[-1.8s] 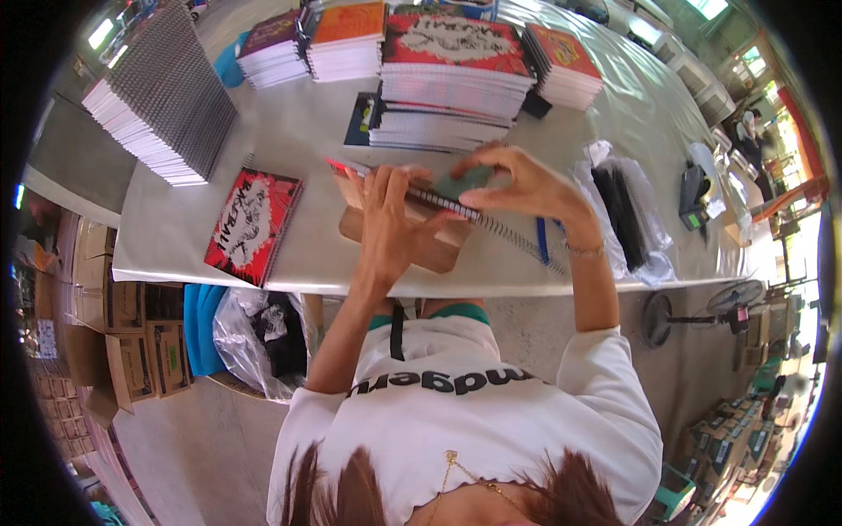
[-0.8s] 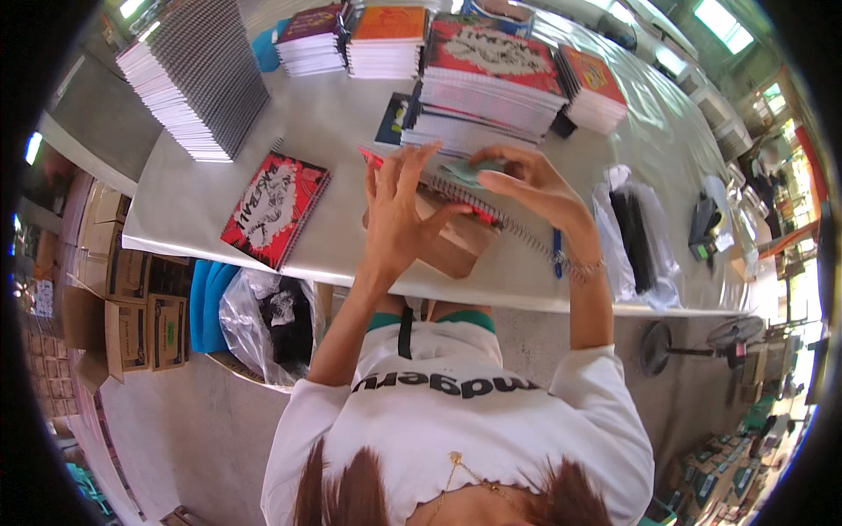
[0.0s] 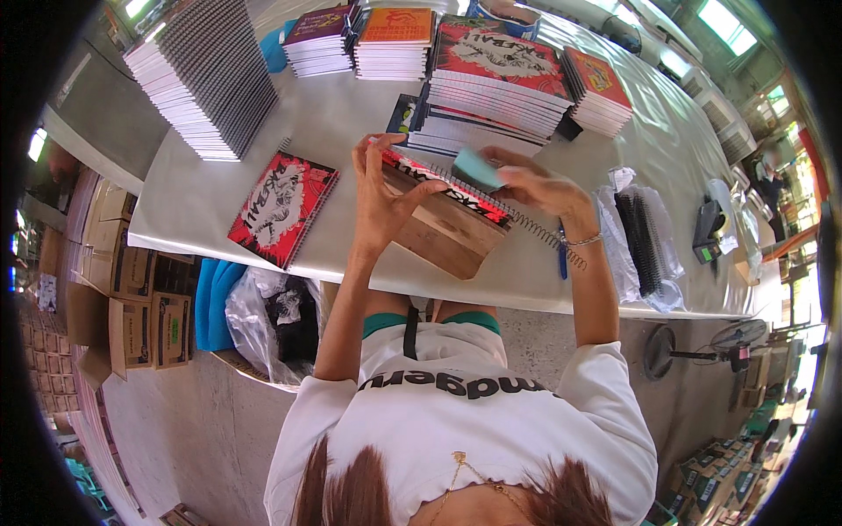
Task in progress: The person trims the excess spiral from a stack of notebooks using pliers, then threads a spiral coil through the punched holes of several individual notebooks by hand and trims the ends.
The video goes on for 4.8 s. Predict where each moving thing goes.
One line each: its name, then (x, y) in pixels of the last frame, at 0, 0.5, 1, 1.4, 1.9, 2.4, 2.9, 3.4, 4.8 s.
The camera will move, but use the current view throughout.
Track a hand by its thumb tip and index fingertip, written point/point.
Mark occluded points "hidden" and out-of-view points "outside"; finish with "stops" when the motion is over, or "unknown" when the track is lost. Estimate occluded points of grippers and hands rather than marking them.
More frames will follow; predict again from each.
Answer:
red Baseball notebook: (445, 188) (441, 189) (446, 187) (438, 189) (440, 187) (438, 187) (472, 204) (469, 207) (347, 169)
teal rubber pad: (478, 170) (441, 163) (455, 156) (418, 156) (416, 149) (414, 142) (490, 180) stops
wooden slotted stand: (445, 234) (440, 235) (441, 229) (434, 232) (436, 230) (434, 230) (467, 243) (464, 236) (464, 236)
blue-handled pliers: (563, 256) (563, 256) (563, 256) (563, 256) (563, 256) (563, 256) (563, 256) (541, 250) (572, 243)
black spiral coil: (500, 208) (486, 203) (482, 196) (471, 194) (462, 186) (455, 184) (478, 193) (482, 201) (363, 150)
left hand: (442, 186)/(403, 137) (429, 179)/(392, 133) (407, 165)/(388, 127) (399, 160)/(385, 133) (396, 157)/(383, 128) (393, 157)/(381, 125) (416, 198)/(403, 183) (411, 206)/(408, 190) (275, 131)/(285, 115)
right hand: (493, 176)/(474, 176) (455, 173)/(442, 157) (446, 169)/(446, 156) (436, 166)/(437, 155) (430, 162)/(445, 156) (434, 120)/(421, 141) (536, 213)/(540, 186) (528, 251)/(549, 229) (566, 238)/(570, 225)

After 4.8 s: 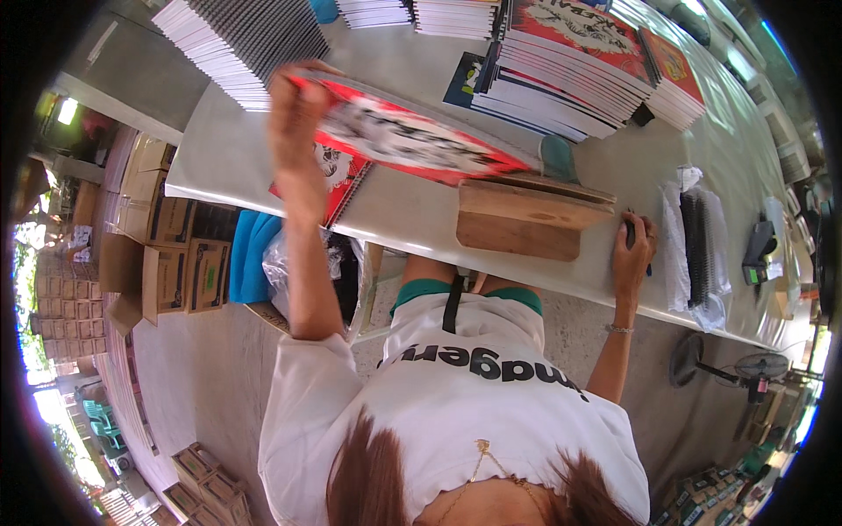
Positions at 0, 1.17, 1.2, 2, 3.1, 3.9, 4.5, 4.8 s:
red Baseball notebook: (401, 134) hidden hidden (337, 162) stops
red Baseball notebook: (579, 26) (579, 26) (579, 26) (579, 26) (662, 185) (499, 162) (533, 172) (511, 168)
blue-handled pliers: (631, 235) (628, 234) (628, 235) (645, 251) stops
black spiral coil: (421, 112) hidden hidden (366, 176) hidden (363, 178) stops
black spiral coil: hidden hidden hidden hidden hidden (685, 219) (679, 195) (632, 204)
right hand: (624, 227)/(630, 215) (625, 225)/(628, 214) (626, 224)/(629, 212) (665, 102)/(660, 91) (675, 205)/(685, 197) (687, 208)/(701, 202) (671, 196)/(667, 176) (621, 208)/(617, 184)

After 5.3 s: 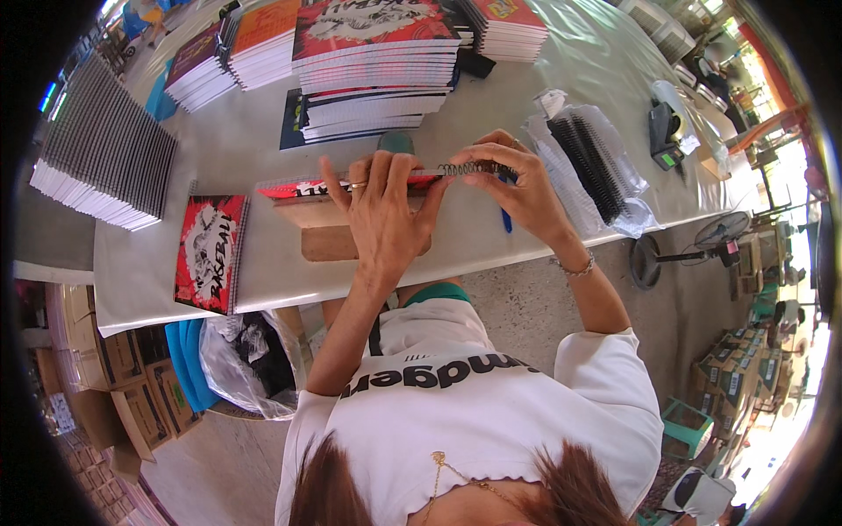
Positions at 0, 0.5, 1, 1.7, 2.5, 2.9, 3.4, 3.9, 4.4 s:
teal rubber pad: (396, 143) (396, 143) (400, 147) (472, 160) (429, 165) (408, 162) (391, 155) (374, 177) (368, 147)
wooden slotted stand: (342, 229) (342, 229) (324, 230) (351, 238) (361, 242) (363, 245) (359, 244) (366, 252) (362, 241)
black spiral coil: (476, 168) (467, 187) (478, 211) (489, 189) (467, 211) (460, 222) (442, 201) (436, 202) (422, 185)
left hand: (443, 181)/(414, 168) (442, 203)/(435, 180) (439, 211)/(434, 188) (420, 201)/(394, 182) (403, 206)/(383, 183) (400, 202)/(367, 159) (394, 199)/(351, 139) (383, 195)/(319, 131) (339, 181)/(278, 137)
right hand: (467, 180)/(456, 158) (461, 194)/(455, 190) (406, 180)/(386, 160) (525, 156)/(446, 152) (441, 217)/(404, 180) (413, 203)/(388, 172) (395, 188)/(369, 164) (369, 177)/(355, 157) (351, 151)/(345, 144)

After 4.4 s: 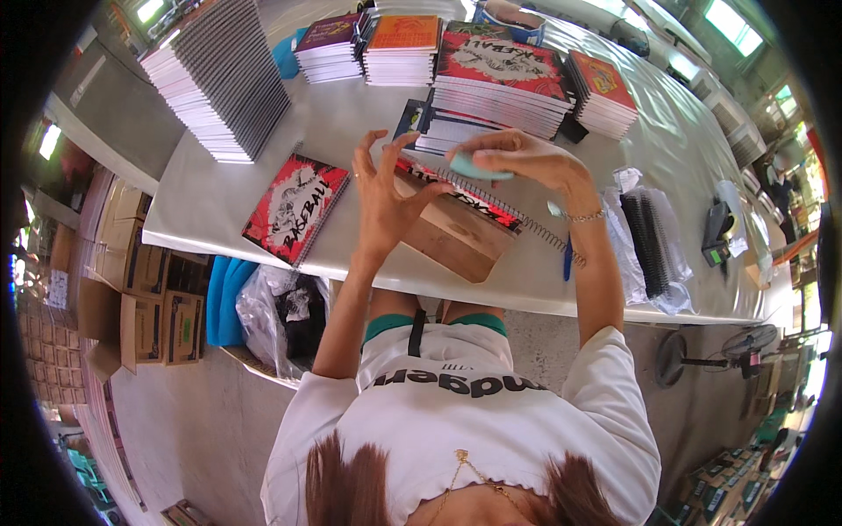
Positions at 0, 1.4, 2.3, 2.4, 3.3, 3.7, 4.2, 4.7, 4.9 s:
red Baseball notebook: (455, 195) (453, 188) (454, 186) (452, 188) (477, 199) (475, 201) (478, 201) stops
teal rubber pad: (479, 166) hidden (449, 139) (437, 143) (478, 177) stops
wooden slotted stand: (454, 238) (447, 233) (450, 234) (448, 234) (471, 238) (472, 229) stops
blue-handled pliers: (568, 256) (568, 256) (568, 256) (568, 256) (568, 256) (579, 239) (417, 224) (414, 242) (518, 240)
black spiral coil: (510, 213) (487, 196) (482, 187) (479, 188) (482, 187) (488, 194) stops
left hand: (444, 186)/(408, 129) (423, 169)/(403, 134) (412, 161)/(401, 128) (413, 161)/(402, 127) (421, 189)/(414, 180) (422, 194)/(420, 182) (412, 200)/(425, 181) stops
right hand: (463, 164)/(455, 158) (454, 163)/(460, 163) (444, 140)/(439, 148) (435, 138)/(421, 143) (545, 215)/(558, 187) (565, 249)/(593, 228) (416, 245)/(422, 203) (426, 236)/(416, 220) (510, 247)/(527, 220)

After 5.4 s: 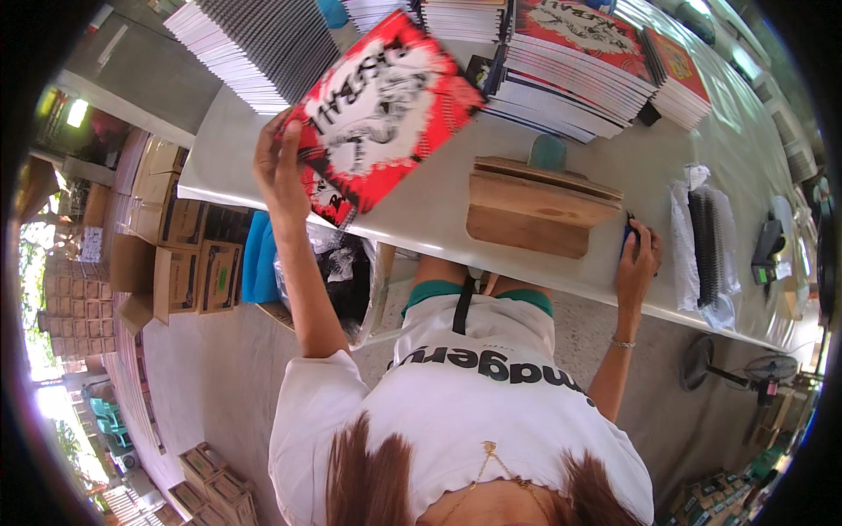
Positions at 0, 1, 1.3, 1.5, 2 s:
red Baseball notebook: (384, 113) (343, 163) (334, 164) (333, 163) (344, 140)
black spiral coil: (445, 55) (372, 181) (364, 192) (366, 190) (376, 173)
left hand: (295, 125)/(296, 111) (288, 183)/(272, 182) (305, 201)/(286, 202) (309, 198)/(293, 203) (329, 163)/(312, 175)
right hand: (632, 235)/(634, 223) (411, 173)/(409, 145) (386, 116)/(394, 105) (386, 113)/(387, 110) (396, 91)/(399, 80)

